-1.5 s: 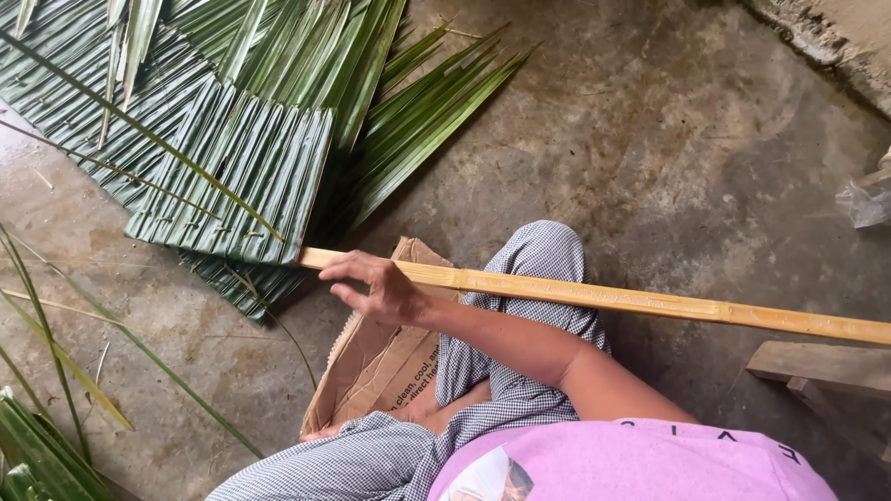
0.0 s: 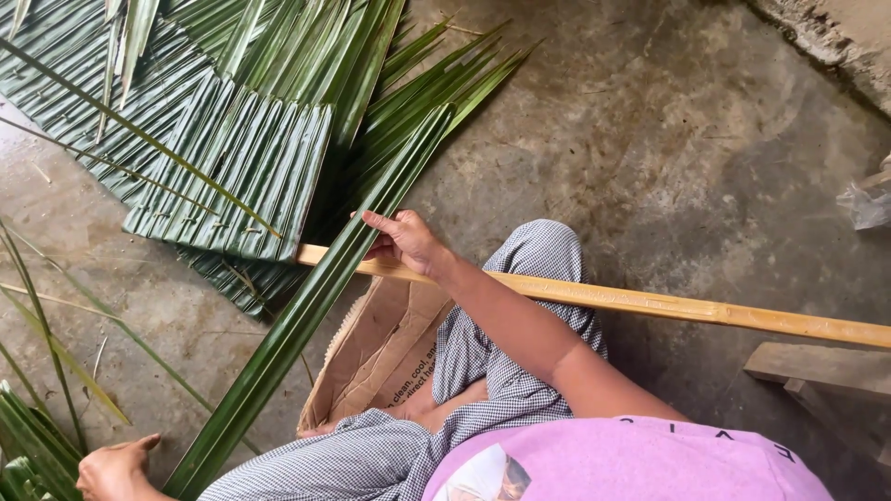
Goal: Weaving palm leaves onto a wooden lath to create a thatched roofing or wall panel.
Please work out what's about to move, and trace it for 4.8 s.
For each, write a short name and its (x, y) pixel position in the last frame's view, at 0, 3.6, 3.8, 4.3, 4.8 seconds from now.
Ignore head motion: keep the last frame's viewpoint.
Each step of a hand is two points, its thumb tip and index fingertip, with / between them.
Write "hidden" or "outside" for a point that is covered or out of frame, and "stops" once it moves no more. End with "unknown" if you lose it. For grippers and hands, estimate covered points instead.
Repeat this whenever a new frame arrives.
long green palm leaf: hidden (33, 443) (52, 412) (85, 363) (82, 369)
left hand: (153, 432)/(135, 442) (31, 471)/(16, 472) (39, 448)/(33, 446) (96, 378)/(83, 389) (92, 387)/(86, 388)

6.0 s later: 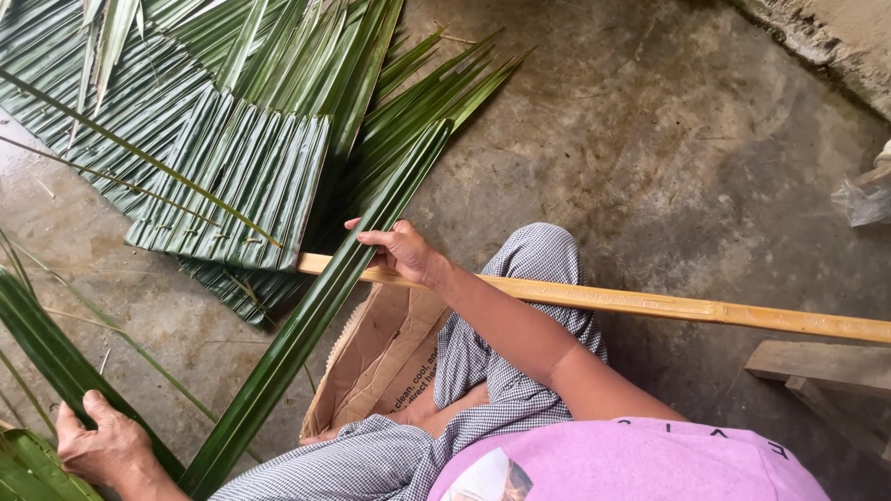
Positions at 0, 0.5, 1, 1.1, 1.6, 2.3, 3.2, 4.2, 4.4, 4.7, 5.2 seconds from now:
long green palm leaf: (315, 306) (311, 307) (309, 302) (312, 297) (324, 289) (363, 224) (337, 270) (320, 278) (316, 282) (306, 290) (320, 284)
long green palm leaf: (81, 381) (60, 427) (30, 339) (136, 230) (334, 186) (333, 228) (308, 270) (301, 282) (298, 284) (288, 292) (303, 267)
left hand: (83, 398)/(83, 401) outside/(19, 441) (65, 352)/(22, 366) (151, 276)/(127, 265) (332, 201)/(321, 171) (340, 266)/(316, 235) (317, 301)/(275, 274) (325, 312)/(274, 269) (318, 325)/(281, 284) (304, 345)/(269, 303) (299, 281)/(281, 260)
right hand: (362, 239)/(349, 226) (353, 245)/(337, 227) (354, 227)/(348, 212) (352, 229)/(346, 214) (366, 201)/(363, 192) (343, 247)/(344, 240) (348, 243)/(352, 243) (403, 178)/(408, 182) (394, 197)/(392, 195) (360, 235)/(355, 227) (341, 254)/(335, 250)

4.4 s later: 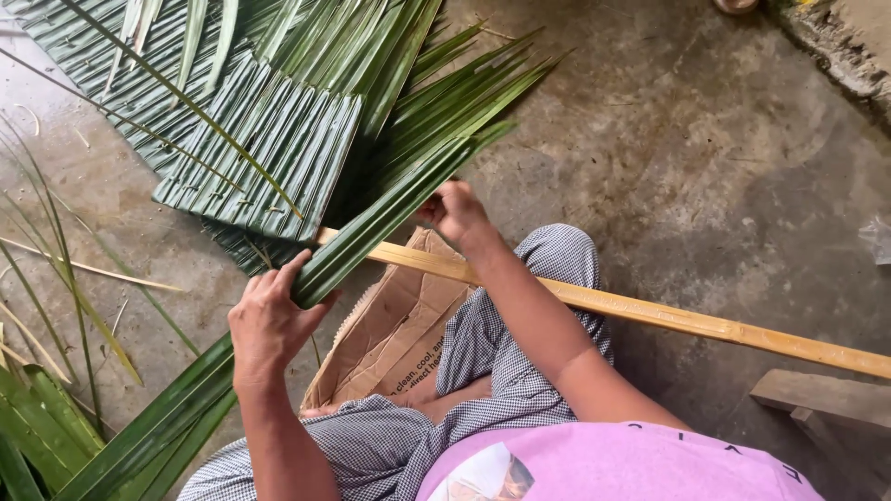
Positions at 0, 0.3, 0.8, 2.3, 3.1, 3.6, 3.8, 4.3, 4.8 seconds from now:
long green palm leaf: (340, 259) (329, 266) (343, 262) (366, 239) (382, 239) (374, 238) stops
long green palm leaf: (323, 259) (312, 266) (329, 243) (354, 232) (369, 230) (361, 230) stops
left hand: (338, 301)/(306, 257) (323, 319)/(293, 275) (324, 256)/(309, 234) (367, 258)/(345, 228) (389, 267)/(363, 235) (379, 266)/(351, 237) stops
right hand: (424, 184)/(422, 182) (387, 218)/(383, 210) (367, 234)/(361, 230) (392, 208)/(391, 215) (393, 206)/(396, 214) (387, 205)/(391, 212) (376, 198)/(380, 203) stops

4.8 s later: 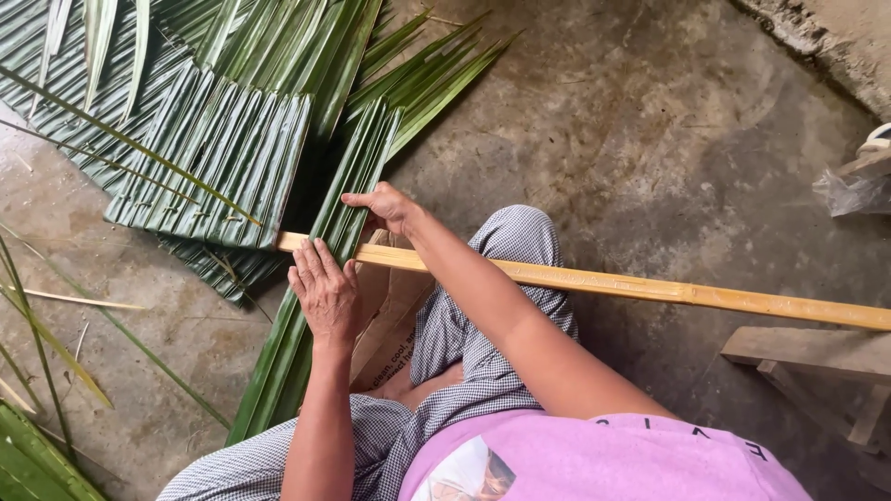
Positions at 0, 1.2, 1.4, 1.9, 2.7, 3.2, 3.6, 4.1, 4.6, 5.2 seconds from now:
right hand: (344, 197)/(350, 200) (343, 200)/(352, 205) (344, 201)/(354, 206) (344, 199)/(352, 202) (348, 201)/(357, 207) (346, 202)/(355, 209) (340, 208)/(350, 210) (340, 219)/(349, 216) (334, 214)/(345, 211) (336, 213)/(344, 209)

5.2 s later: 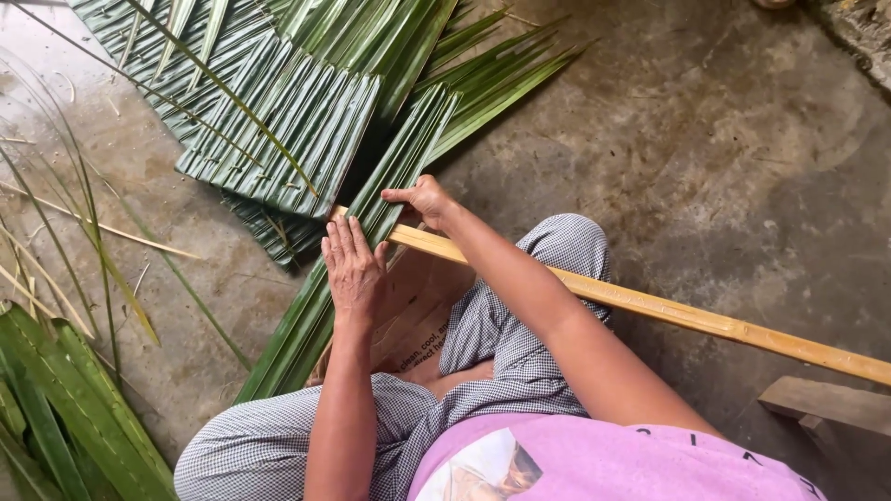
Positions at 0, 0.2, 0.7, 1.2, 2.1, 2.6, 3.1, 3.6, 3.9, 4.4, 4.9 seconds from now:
long green palm leaf: (363, 210) (362, 209) (360, 202) (356, 202) (353, 199) (353, 201) (353, 202) (354, 201) (353, 202) (351, 208) (345, 217)
left hand: (388, 241)/(352, 217) (387, 240)/(351, 216) (382, 233)/(348, 211) (381, 232)/(345, 211) (379, 229)/(344, 208) (380, 229)/(346, 208) (381, 229)/(347, 208) (380, 229)/(346, 208) (380, 230)/(345, 209) (363, 225)/(341, 217) (341, 245)/(345, 250)
right hand: (382, 195)/(390, 192) (380, 195)/(389, 192) (377, 187)/(387, 184) (372, 185)/(383, 182) (369, 178)/(381, 177) (364, 187)/(378, 188) (357, 189)/(373, 188) stops

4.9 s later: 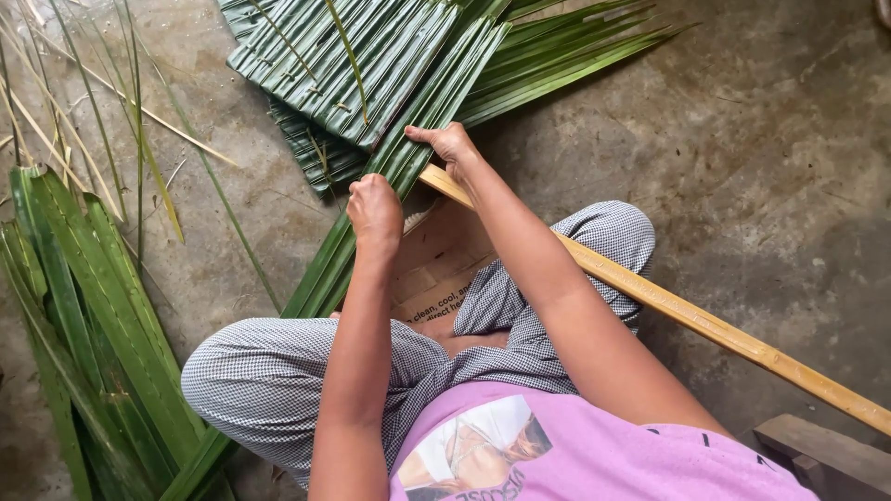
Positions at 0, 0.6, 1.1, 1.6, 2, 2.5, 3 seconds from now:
wooden lath with stitched palm thatch: (590, 259) (593, 268) (624, 294) (502, 232) (522, 249) (487, 238) (487, 235)
long green palm leaf: (402, 167) (416, 152) (418, 153) (419, 132) (433, 126) (431, 137) (437, 128)
long green palm leaf: (386, 159) (399, 129) (419, 117) (402, 121) (414, 116) (417, 128) (423, 120)
left hand: (375, 187)/(377, 194) (399, 140)/(393, 167) (396, 133)/(387, 149) (378, 134)/(369, 148) (378, 146)/(367, 169) (381, 163)/(376, 169) (386, 160)/(379, 168)
right hand: (402, 136)/(418, 137) (404, 136)/(419, 139) (405, 132)/(428, 146) (430, 102)/(419, 127) (478, 41)/(458, 43) (439, 86)/(455, 107) (441, 88)/(458, 109)

